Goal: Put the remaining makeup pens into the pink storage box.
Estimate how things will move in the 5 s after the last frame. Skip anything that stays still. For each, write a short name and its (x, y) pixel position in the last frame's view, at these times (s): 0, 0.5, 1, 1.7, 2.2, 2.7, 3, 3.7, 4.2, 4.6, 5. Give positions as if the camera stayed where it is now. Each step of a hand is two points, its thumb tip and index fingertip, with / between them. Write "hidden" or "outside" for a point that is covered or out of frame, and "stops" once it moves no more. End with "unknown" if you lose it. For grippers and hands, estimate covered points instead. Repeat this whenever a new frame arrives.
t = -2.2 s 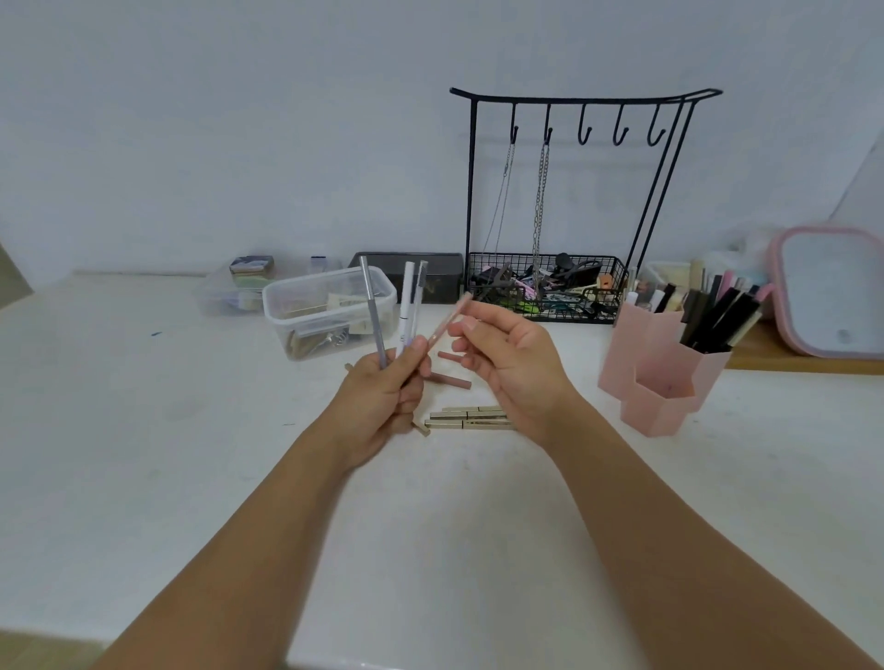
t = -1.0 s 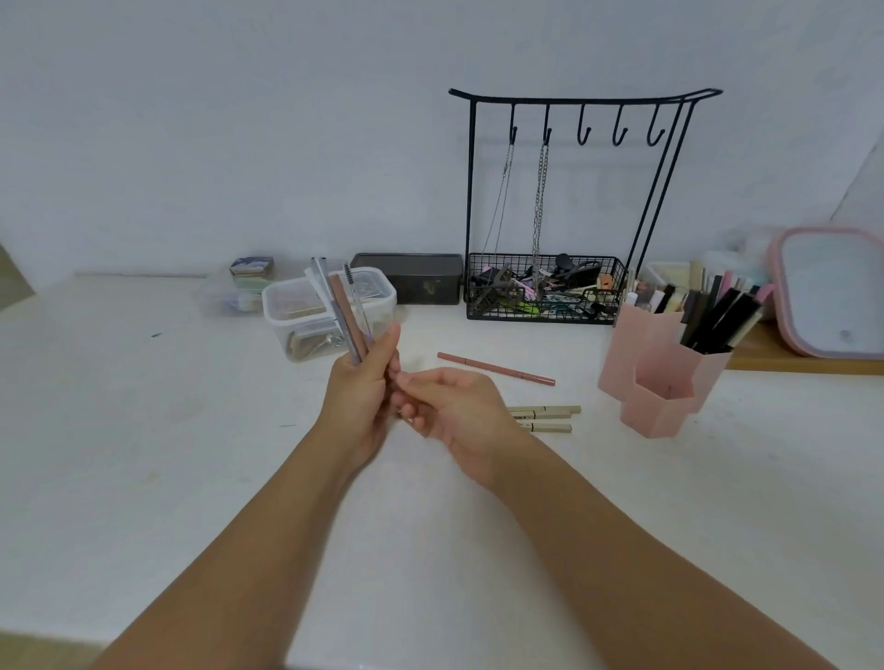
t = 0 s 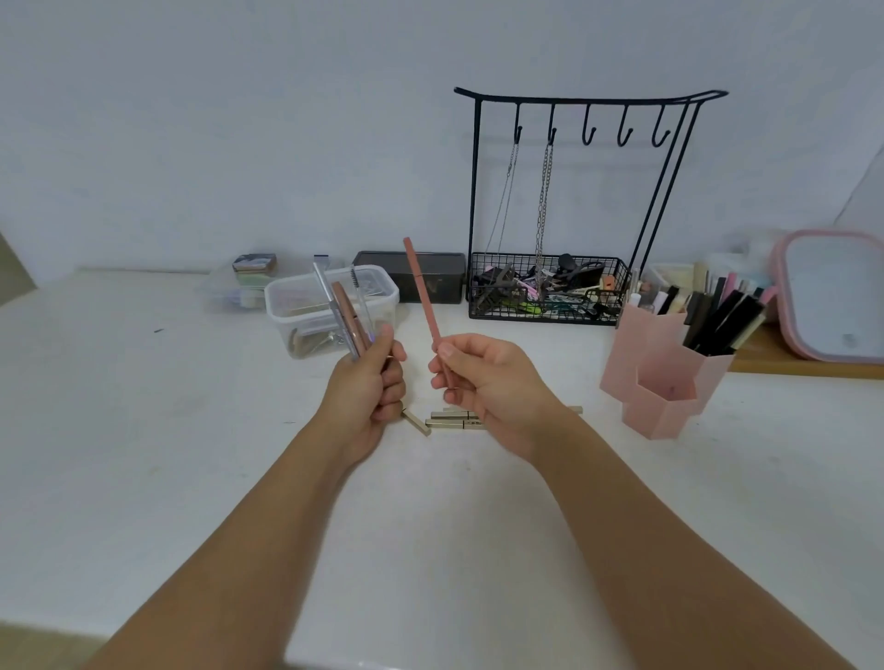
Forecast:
bunch of makeup pens: (355, 341) (372, 343) (359, 339) (367, 339) (393, 346) (411, 356) (421, 348) (342, 341) (373, 343) (386, 342) (375, 342)
slim coral-pink makeup pen: (431, 319) (395, 333) (374, 327) (382, 327) (411, 330) (439, 337) (433, 335) hidden hidden hidden hidden
gold makeup pen: (512, 410) (512, 410) (513, 409) (495, 371) (435, 359) (441, 352) (444, 337) (355, 336) (383, 332) (395, 332) hidden
gold makeup pen: (391, 401) (391, 401) (391, 401) (391, 401) (391, 401) (391, 401) (391, 401) (417, 372) (405, 319) (402, 323) (383, 334)
left hand: (390, 326)/(398, 356) (409, 330)/(410, 362) (384, 321)/(389, 355) (397, 326)/(401, 360) (426, 335)/(440, 384) (442, 350)/(446, 402) (447, 356)/(428, 393) (373, 331)/(388, 352) (404, 325)/(432, 352) (425, 333)/(429, 372) (406, 338)/(408, 365)
right hand: (441, 352)/(431, 352) (426, 363)/(426, 367) (484, 417)/(485, 400) (478, 371)/(482, 378) (436, 345)/(427, 356) (443, 335)/(438, 334) (439, 338)/(434, 342) (435, 393)/(438, 405) (413, 379)/(410, 385) (417, 386)/(422, 393) (471, 363)/(474, 361)

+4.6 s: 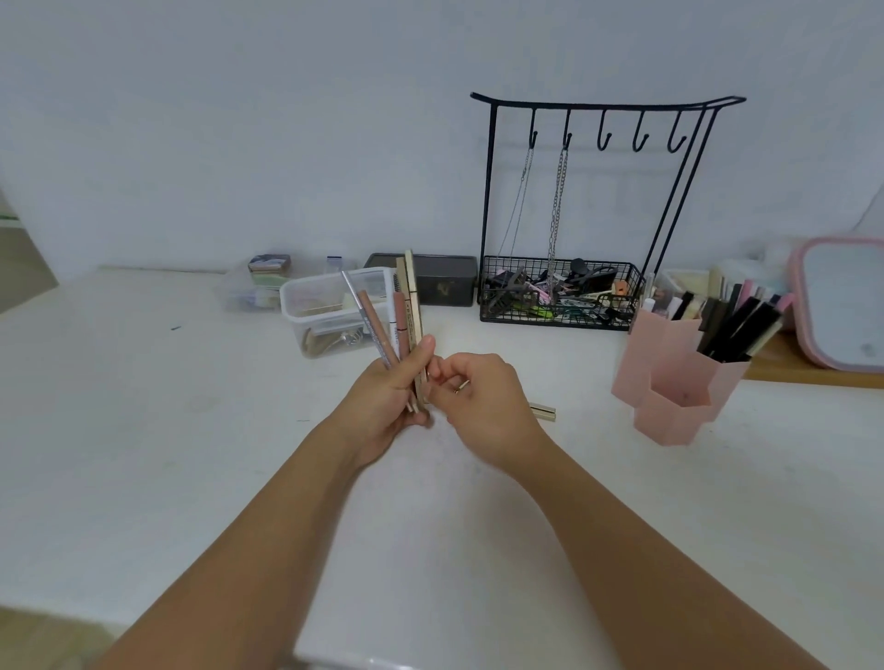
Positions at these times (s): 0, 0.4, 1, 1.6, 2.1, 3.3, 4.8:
bunch of makeup pens: (401, 343) (389, 343) (395, 342) (425, 348) (439, 356) (398, 338) (431, 352)
gold makeup pen: (417, 325) (397, 335) (407, 333) (441, 334) hidden hidden hidden
gold makeup pen: (490, 398) (490, 398) (492, 395) (468, 334) (459, 347) (409, 326) hidden
gold makeup pen: (488, 403) (488, 403) (488, 403) (488, 403) (488, 403) (486, 397) (446, 348)
left hand: (440, 335)/(442, 374) (419, 339)/(421, 366) (422, 346)/(446, 357) (449, 343)/(471, 375) (468, 358)/(480, 397) (430, 333)/(418, 362) (457, 350)/(457, 396)
right hand: (430, 387)/(434, 394) (484, 366)/(487, 363) (492, 408)/(497, 402) (462, 341)/(465, 341) (457, 343)/(456, 361) (488, 406)/(500, 393) (451, 365)/(447, 366)

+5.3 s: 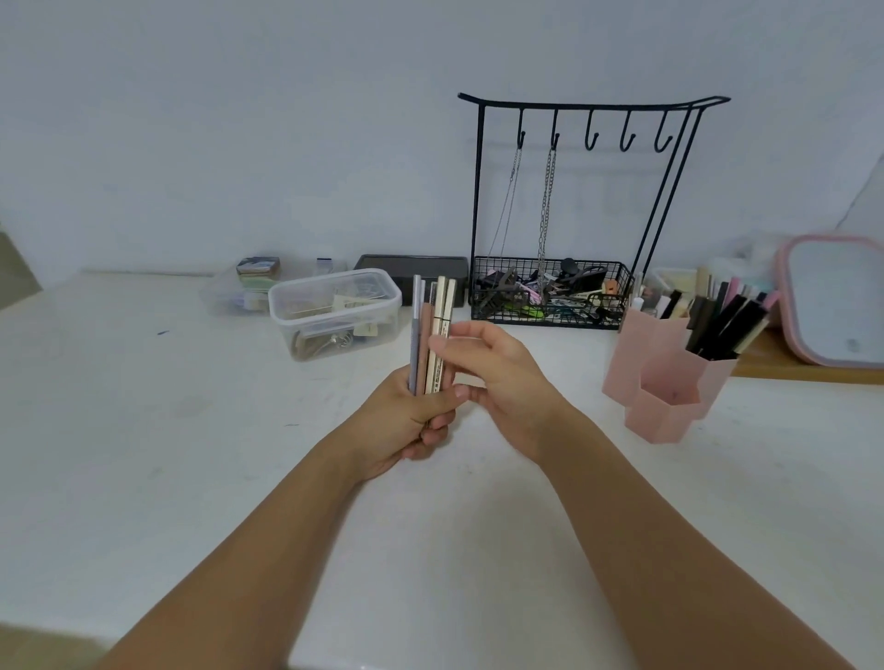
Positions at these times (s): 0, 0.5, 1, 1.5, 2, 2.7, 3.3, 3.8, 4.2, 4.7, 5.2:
bunch of makeup pens: (430, 352) (494, 357) (472, 363) (490, 377) (698, 360) (601, 415) (576, 353) (560, 378) (546, 377) stops
pink storage box: (667, 376) (667, 376) (667, 376) (667, 376) (670, 379) (526, 396) stops
left hand: (470, 394)/(450, 402) (436, 365)/(470, 361) (410, 348)/(463, 354) (459, 358)/(487, 373) (500, 394)/(507, 400) (535, 384)/(503, 353) (526, 364)/(510, 354) (511, 405)/(496, 356) (519, 401)/(500, 351) (508, 397)/(500, 356) (519, 385)/(507, 346)
right hand: (427, 347)/(442, 341) (481, 288)/(485, 340) (443, 311)/(450, 367) (448, 339)/(467, 375) (655, 331)/(679, 380) (545, 375)/(545, 412) (538, 305)/(536, 343) (530, 329)/(553, 319) (529, 321)/(535, 297) (568, 299)/(566, 273) (533, 330)/(562, 304)

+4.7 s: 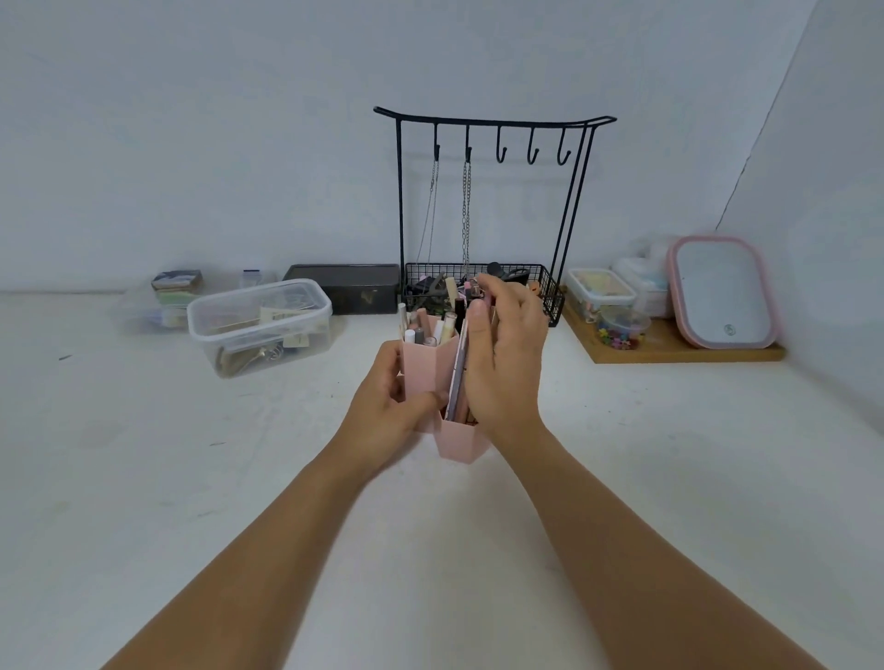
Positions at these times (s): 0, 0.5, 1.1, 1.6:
bunch of makeup pens: (470, 367) (472, 372) (479, 345) (472, 332)
pink storage box: (449, 398) (449, 396) (455, 365) (451, 350)
left hand: (436, 397)/(426, 358) (444, 385)/(433, 349) (433, 372)/(407, 336) (431, 345)/(435, 358)
right hand: (481, 301)/(481, 278) (452, 332)/(480, 306) (428, 405)/(470, 330) (425, 371)/(462, 320)

